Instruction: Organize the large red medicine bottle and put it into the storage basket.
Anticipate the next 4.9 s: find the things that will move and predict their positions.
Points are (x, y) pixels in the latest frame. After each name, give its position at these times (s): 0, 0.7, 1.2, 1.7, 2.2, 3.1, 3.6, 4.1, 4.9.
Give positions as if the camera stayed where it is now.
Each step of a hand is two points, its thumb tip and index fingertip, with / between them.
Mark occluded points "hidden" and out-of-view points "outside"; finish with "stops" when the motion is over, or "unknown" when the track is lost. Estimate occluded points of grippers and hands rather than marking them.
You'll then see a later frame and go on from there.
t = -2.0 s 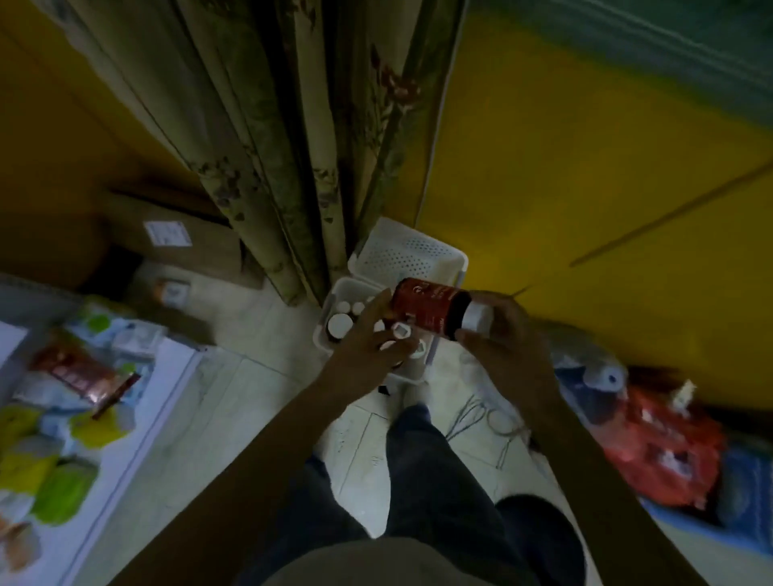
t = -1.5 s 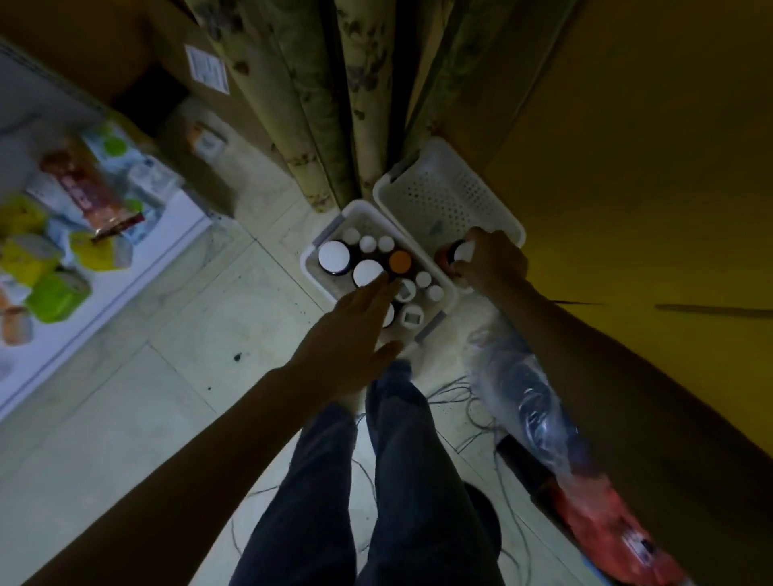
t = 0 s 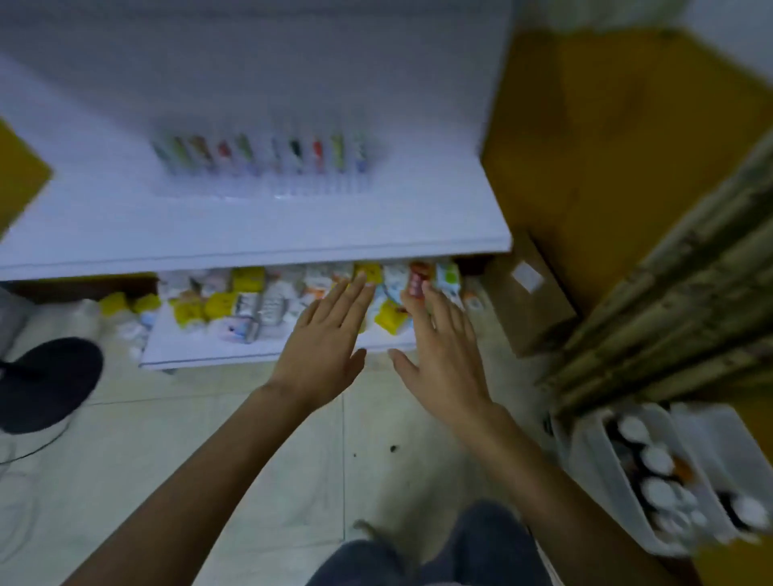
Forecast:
left hand: (363, 353)/(368, 282) (99, 81)/outside outside outside outside outside outside outside outside
right hand: (392, 350)/(406, 294) (157, 127)/(153, 32) outside outside outside outside outside outside outside

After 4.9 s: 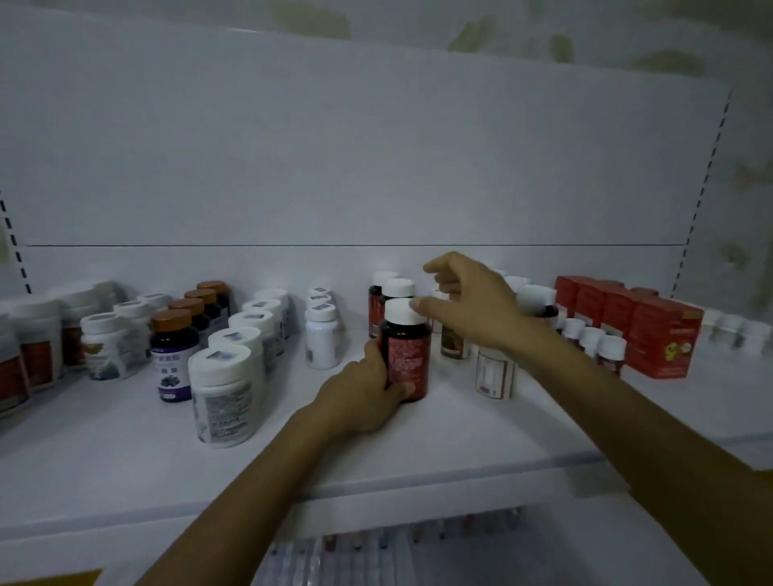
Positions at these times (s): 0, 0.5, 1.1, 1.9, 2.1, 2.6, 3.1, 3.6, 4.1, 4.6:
large red medicine bottle with white cap: (406, 350) (413, 343) (456, 347) stops
large red medicine bottle with white cap: (397, 294) (398, 289) (422, 308) (425, 384) (431, 391) (432, 401) (429, 386) (433, 407) (436, 384) (419, 367)
left hand: (411, 383)/(384, 336) (419, 371)/(394, 320) (443, 341)/(386, 296) (419, 389)/(400, 369) (419, 386)/(405, 371) (433, 443)/(407, 368) (425, 430)/(401, 362) (423, 429)/(408, 377) (424, 426)/(402, 368) (447, 405)/(411, 351)
right hand: (408, 299)/(421, 266) (379, 298)/(408, 282) (471, 288)/(474, 275) (471, 371)/(434, 367) (460, 413)/(439, 356) (465, 406)/(433, 358) (474, 403)/(442, 353) (472, 405)/(436, 357) (469, 418)/(458, 343) (418, 376)/(423, 309)

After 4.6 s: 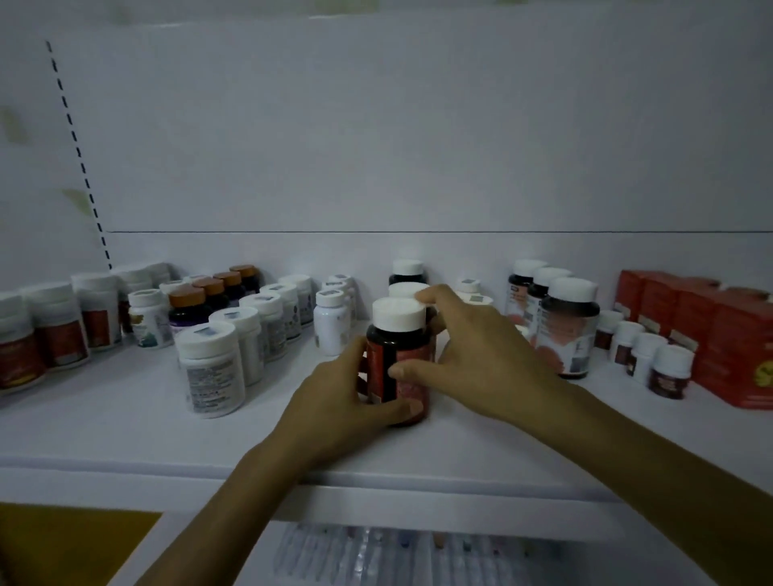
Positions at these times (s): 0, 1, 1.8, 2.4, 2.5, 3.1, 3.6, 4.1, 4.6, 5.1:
large red medicine bottle with white cap: (399, 360) (399, 333) (392, 326) (392, 326) (392, 326) (392, 326) (392, 326) (392, 326) (400, 336) (398, 330)
large red medicine bottle with white cap: (408, 272) (407, 266) (394, 214) (377, 384) (380, 386) (392, 383) (395, 386) (394, 369) (401, 221) (425, 272)
left hand: (423, 405)/(398, 343) (426, 369)/(402, 328) (386, 305)/(323, 243) (355, 391)/(354, 364) (358, 376)/(360, 369) (356, 376)/(365, 360) (360, 384)/(369, 361) (348, 365)/(362, 352) (432, 354)/(392, 288) (427, 347)/(396, 289)
right hand: (386, 369)/(407, 296) (409, 253)/(428, 255) (415, 220)/(426, 184) (399, 372)/(397, 363) (392, 407)/(395, 351) (393, 406)/(402, 348) (398, 395)/(408, 358) (401, 397)/(419, 328) (404, 205)/(414, 186) (391, 258)/(424, 265)

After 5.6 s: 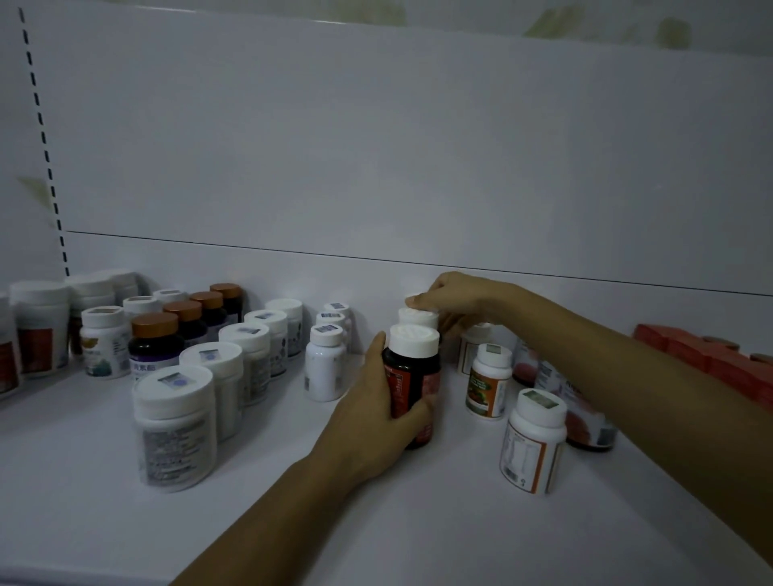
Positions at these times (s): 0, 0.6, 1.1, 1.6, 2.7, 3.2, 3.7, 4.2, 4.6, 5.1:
large red medicine bottle with white cap: (418, 319) (418, 319) (414, 317) (410, 338) stops
large red medicine bottle with white cap: (429, 308) (406, 306) (404, 318) stops
small white medicine bottle: (325, 362) (325, 362) (325, 362) (325, 362) (308, 467) (290, 471) (257, 503) hidden hidden hidden
left hand: (433, 401)/(408, 328) (431, 395)/(406, 326) (430, 392)/(412, 328) (426, 414)/(362, 343) (277, 477)/(285, 385) (276, 494)/(295, 445) (269, 572)/(291, 458) unknown
right hand: (404, 303)/(424, 317) (399, 279)/(435, 298) (386, 302)/(422, 314) (398, 276)/(416, 249) (373, 450)/(361, 433) (311, 498)/(353, 414) (294, 535)/(329, 447) unknown

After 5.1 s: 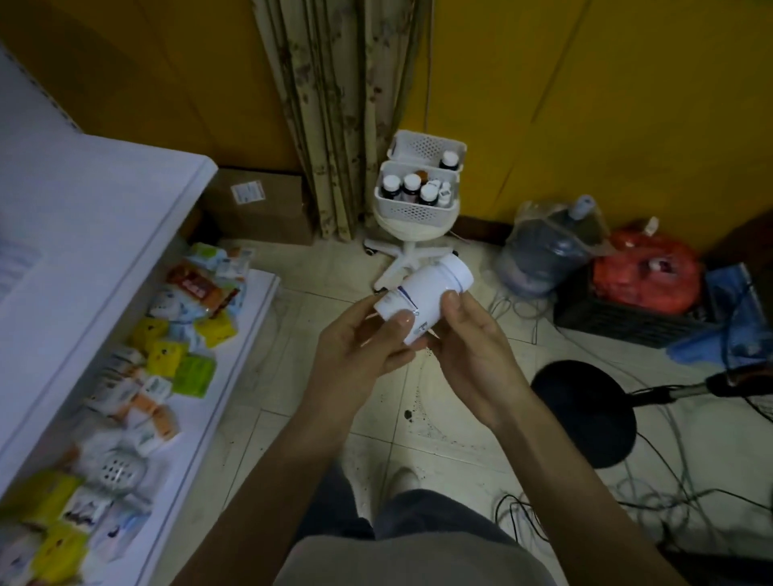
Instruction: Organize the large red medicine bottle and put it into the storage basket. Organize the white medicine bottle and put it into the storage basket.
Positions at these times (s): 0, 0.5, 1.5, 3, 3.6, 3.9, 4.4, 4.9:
small white medicine bottle: (423, 296) (385, 144) (423, 84) (402, 73) hidden hidden hidden hidden
left hand: (413, 319)/(412, 292) (388, 169)/(384, 149) (397, 123)/(386, 112) (294, 132)/(268, 107) unknown
right hand: (442, 289)/(419, 275) (396, 168)/(395, 165) (429, 104)/(435, 107) (303, 143)/(278, 94) unknown

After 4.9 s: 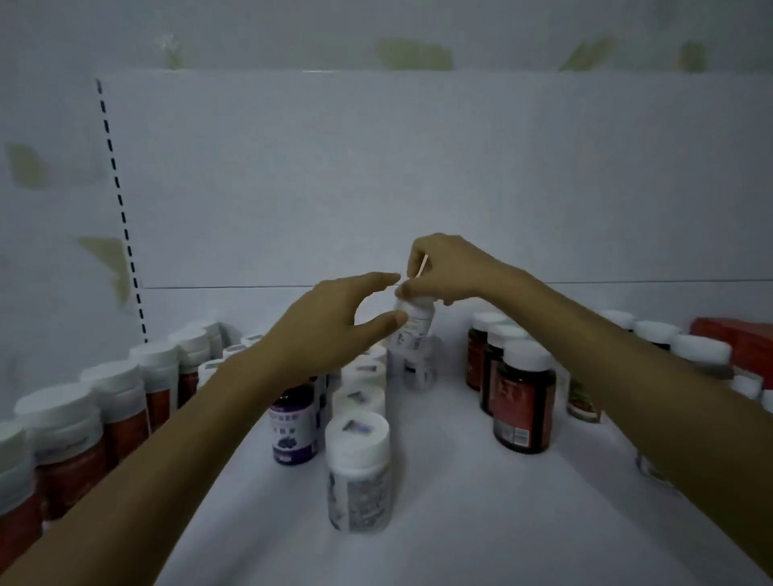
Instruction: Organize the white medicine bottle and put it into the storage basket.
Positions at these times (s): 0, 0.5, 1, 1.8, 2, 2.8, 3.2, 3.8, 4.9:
small white medicine bottle: (412, 319) (379, 297) (369, 335) (374, 323) (372, 324) (419, 352) (397, 373) stops
small white medicine bottle: (420, 366) (420, 366) (420, 366) (420, 366) (420, 366) (420, 366) (412, 343) (392, 293) (380, 326)
left hand: (407, 312)/(403, 267) (372, 323)/(370, 273) (371, 359)/(358, 304) (369, 350)/(355, 288) (361, 347)/(355, 304) (362, 332)/(375, 302) (365, 335)/(378, 320) (360, 336)/(354, 296) (373, 349)/(356, 287)
right hand: (396, 289)/(412, 279) (404, 297)/(404, 275) (390, 341)/(397, 301) (389, 358)/(398, 305) (388, 347)/(398, 297) (418, 357)/(435, 329) (402, 362)/(425, 331) (400, 286)/(414, 268) (379, 356)/(395, 301)

